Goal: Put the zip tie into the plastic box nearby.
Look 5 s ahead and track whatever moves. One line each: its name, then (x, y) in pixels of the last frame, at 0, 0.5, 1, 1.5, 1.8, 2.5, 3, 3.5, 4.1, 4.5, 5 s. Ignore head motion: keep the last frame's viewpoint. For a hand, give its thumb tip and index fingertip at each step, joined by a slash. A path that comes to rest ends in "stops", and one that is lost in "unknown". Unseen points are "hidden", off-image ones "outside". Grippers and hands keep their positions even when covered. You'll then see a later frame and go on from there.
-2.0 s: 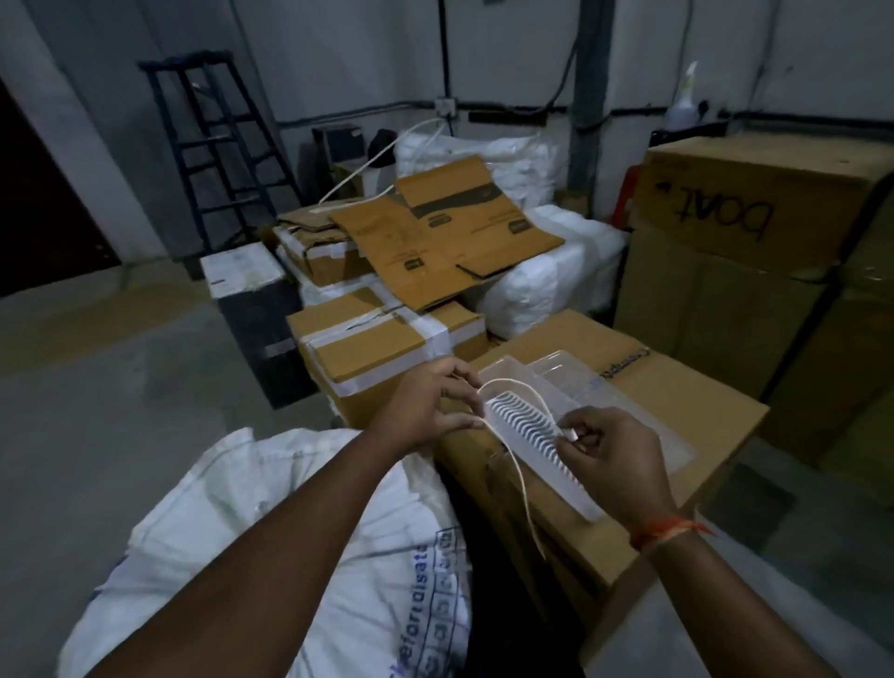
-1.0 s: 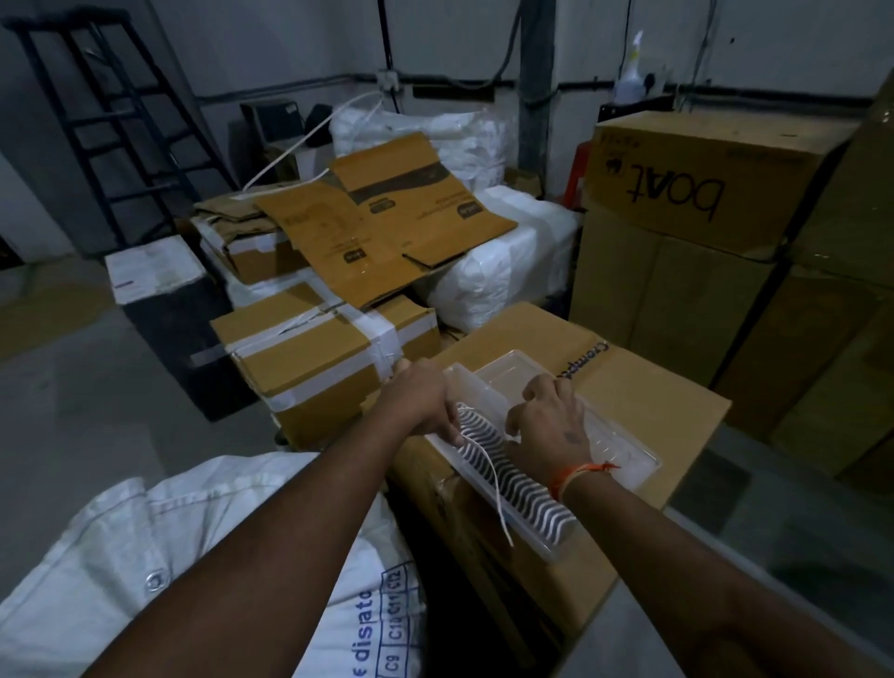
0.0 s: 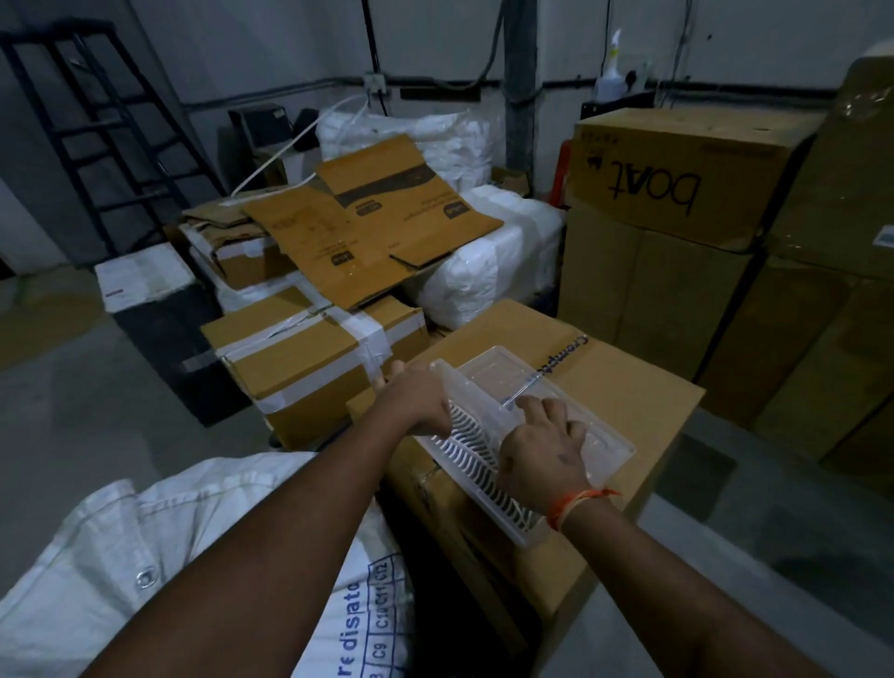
clear plastic box lid: (545, 408) (532, 406) (546, 410) (542, 390) (535, 382) (510, 398) (488, 438) (492, 441) (488, 445) (487, 446) (479, 441)
left hand: (451, 428)/(444, 409) (458, 372)/(463, 369) (496, 365)/(498, 368) (497, 310)/(476, 316) (470, 300)/(457, 316) (407, 344)/(408, 345) (386, 387)/(389, 381) (391, 391)/(396, 386) (412, 370)/(425, 369) (411, 369)/(421, 366) (426, 425)/(426, 413)
right hand: (494, 464)/(501, 458) (583, 417)/(586, 412) (617, 447)/(616, 443) (641, 398)/(643, 383) (633, 395)/(633, 373) (559, 476)/(564, 467) (531, 510)/(531, 500) (530, 516)/(528, 510) (574, 470)/(568, 459) (568, 461)/(565, 455) (500, 419)/(491, 407)

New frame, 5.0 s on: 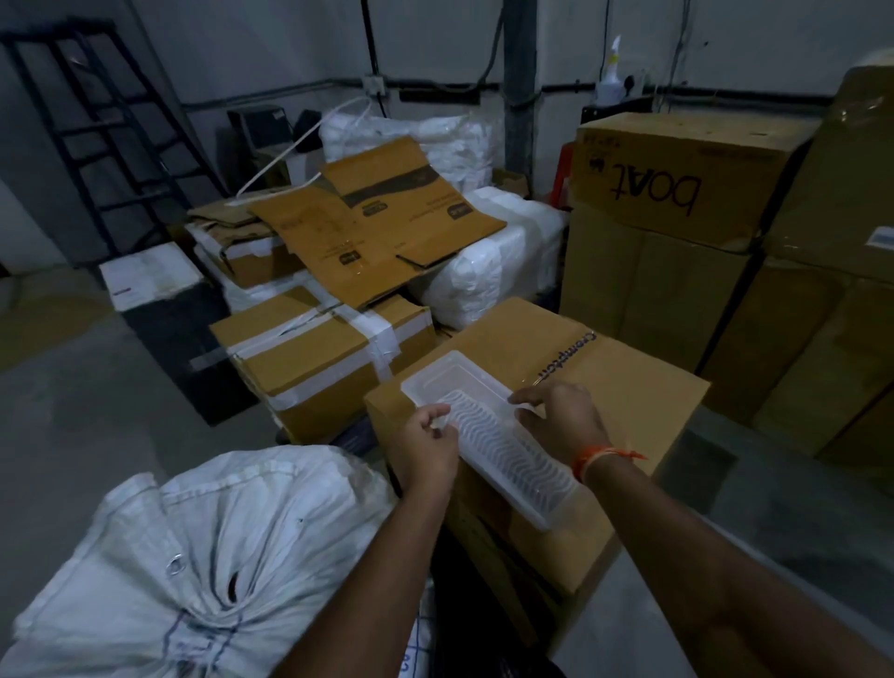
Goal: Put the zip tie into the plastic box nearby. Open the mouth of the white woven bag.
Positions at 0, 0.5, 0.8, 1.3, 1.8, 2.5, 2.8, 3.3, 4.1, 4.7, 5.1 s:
clear plastic box lid: (492, 435) (511, 408) stops
white woven bag: (230, 573) (230, 573) (230, 573) (230, 573) (150, 667) outside outside outside outside outside outside
left hand: (448, 416)/(447, 405) (353, 486)/(354, 469) (166, 632)/(167, 611) (87, 628)/(70, 615) (101, 605)/(96, 582) outside outside outside outside outside outside
right hand: (520, 410)/(510, 399) (459, 439)/(447, 429) (274, 573)/(256, 567) (142, 589)/(132, 562) (157, 563)/(153, 535) outside outside outside (282, 611)/(302, 555) (366, 594)/(350, 551) (408, 604)/(404, 555)

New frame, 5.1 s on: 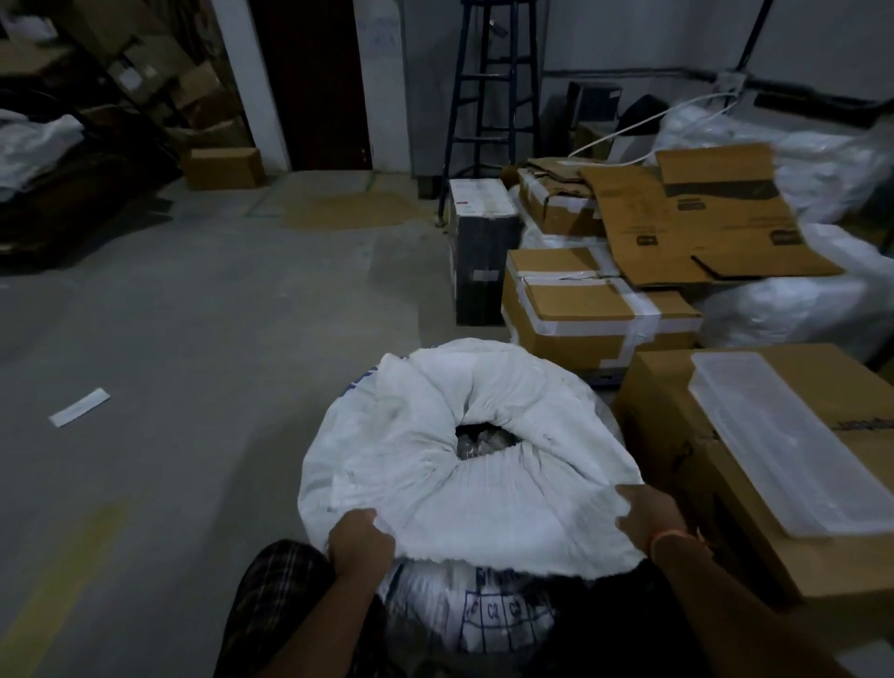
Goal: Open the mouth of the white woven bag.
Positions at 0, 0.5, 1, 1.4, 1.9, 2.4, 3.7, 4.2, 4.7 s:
white woven bag: (472, 482) (469, 487) (469, 491) (468, 495) (478, 522) (471, 499) (467, 432) (464, 458) (467, 455)
left hand: (381, 534)/(374, 520) (412, 584)/(407, 585) (388, 594)/(411, 542) (392, 570)/(419, 556) outside/(437, 676) (439, 528)/(450, 510) (355, 366)/(357, 352) (357, 412)/(353, 394) (362, 404)/(355, 386)
right hand: (616, 510)/(622, 479) (606, 518)/(609, 478) (528, 621)/(498, 527) (565, 627)/(521, 570) outside/(542, 659) (547, 530)/(533, 513) (526, 317)/(526, 316) (509, 356)/(498, 354) (517, 362)/(512, 344)

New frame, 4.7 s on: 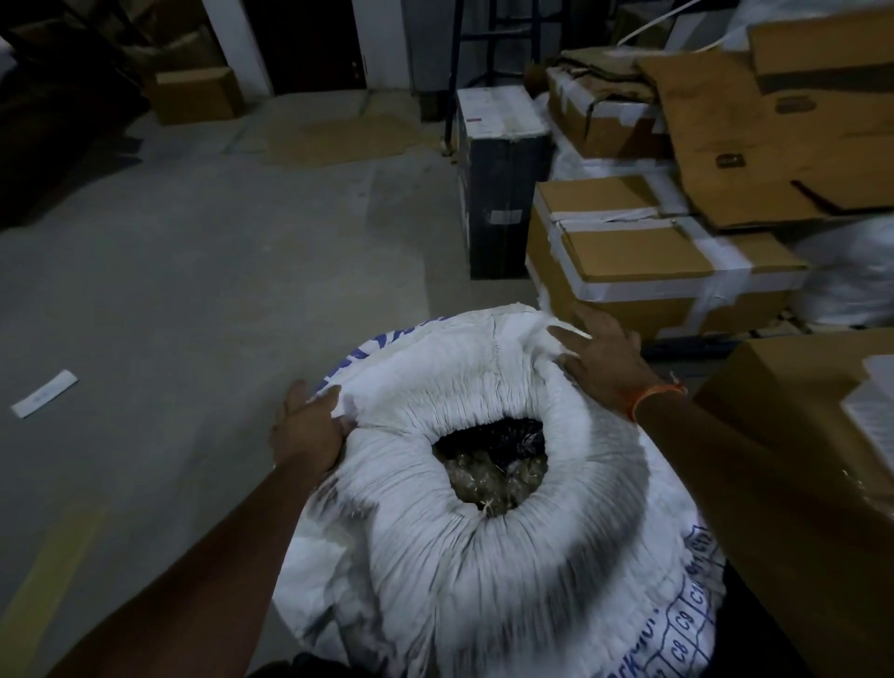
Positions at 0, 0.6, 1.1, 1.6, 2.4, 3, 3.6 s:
white woven bag: (492, 496) (487, 537) (513, 588) (505, 583) (496, 551) (490, 498) (489, 548)
left hand: (345, 417)/(336, 390) (390, 623)/(439, 535) outside (327, 548)/(344, 531) (322, 492)/(328, 455) (465, 448)/(451, 405) (481, 584)/(465, 486)
right hand: (561, 358)/(552, 329) (584, 676)/(533, 559) outside (736, 551)/(717, 539) (689, 490)/(681, 454) (547, 429)/(531, 391) (558, 580)/(552, 492)

